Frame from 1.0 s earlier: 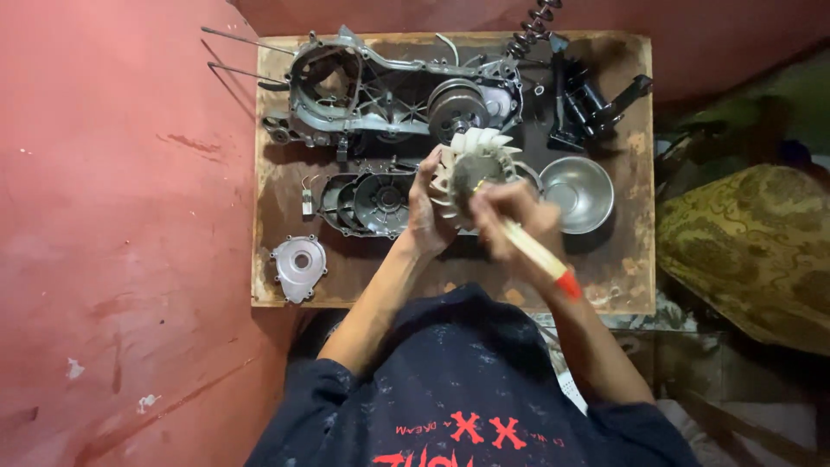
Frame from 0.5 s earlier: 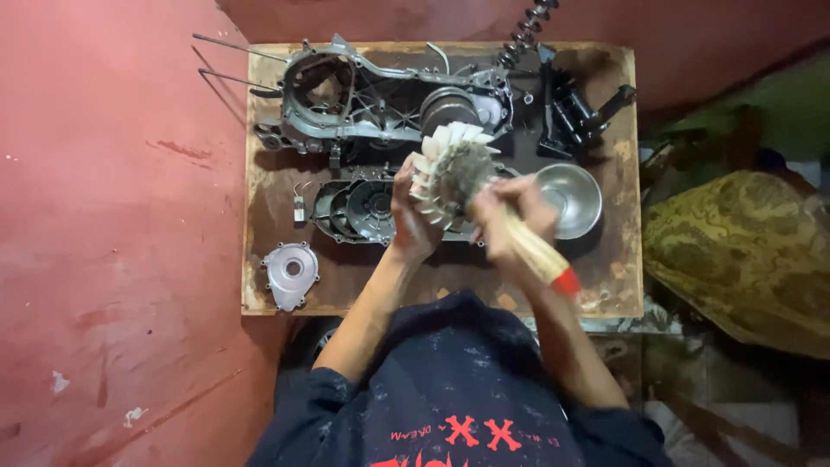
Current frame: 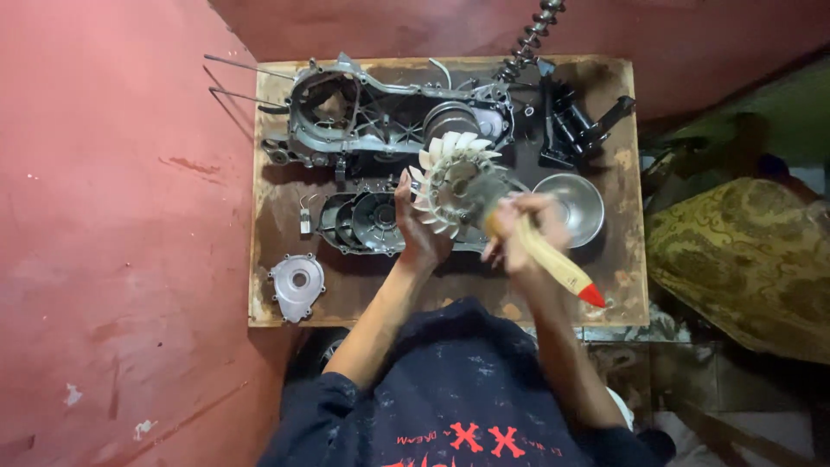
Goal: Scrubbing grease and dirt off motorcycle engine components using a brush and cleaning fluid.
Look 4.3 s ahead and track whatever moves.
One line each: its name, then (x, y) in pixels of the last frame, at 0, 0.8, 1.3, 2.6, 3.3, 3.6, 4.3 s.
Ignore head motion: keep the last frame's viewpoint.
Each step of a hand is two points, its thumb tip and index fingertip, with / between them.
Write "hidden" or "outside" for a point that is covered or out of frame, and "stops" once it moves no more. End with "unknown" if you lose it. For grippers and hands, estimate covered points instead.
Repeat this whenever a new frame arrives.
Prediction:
white plastic cooling fan: (456, 184) (464, 197) (469, 194) (450, 181) (456, 185) (461, 185) (472, 174)
paintbrush with red-tipped wooden handle: (533, 243) (532, 234) (547, 229) (550, 224) (532, 246) (552, 229) (514, 271)
left hand: (399, 177)/(438, 153) (415, 194)/(452, 165) (425, 196)/(453, 172) (394, 182)/(427, 160) (396, 184)/(427, 159) (406, 179)/(448, 167) (416, 163)/(449, 159)
right hand: (504, 211)/(510, 202) (512, 203)/(502, 185) (522, 190)/(508, 184) (515, 190)/(535, 179) (518, 193)/(537, 190) (531, 201)/(542, 197) (484, 240)/(496, 233)

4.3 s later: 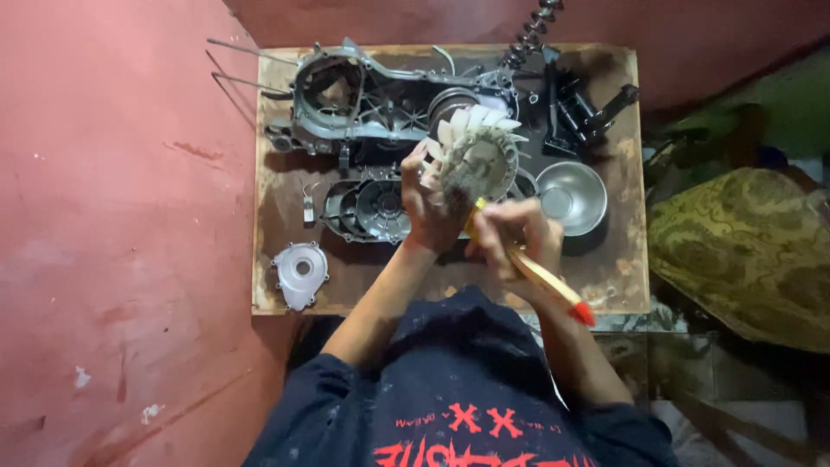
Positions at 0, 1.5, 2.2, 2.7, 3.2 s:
white plastic cooling fan: (472, 157) (473, 174) (486, 182) (484, 170) (480, 172)
paintbrush with red-tipped wooden handle: (514, 253) (557, 204) (547, 235) (535, 271) (549, 277)
left hand: (416, 146)/(450, 142) (435, 157)/(469, 152) (444, 161)/(479, 152) (429, 161)/(461, 158) (422, 166)/(469, 147)
right hand: (484, 222)/(496, 215) (533, 165)/(549, 165) (520, 192)/(531, 182) (490, 256)/(500, 241) (510, 248)/(525, 245)

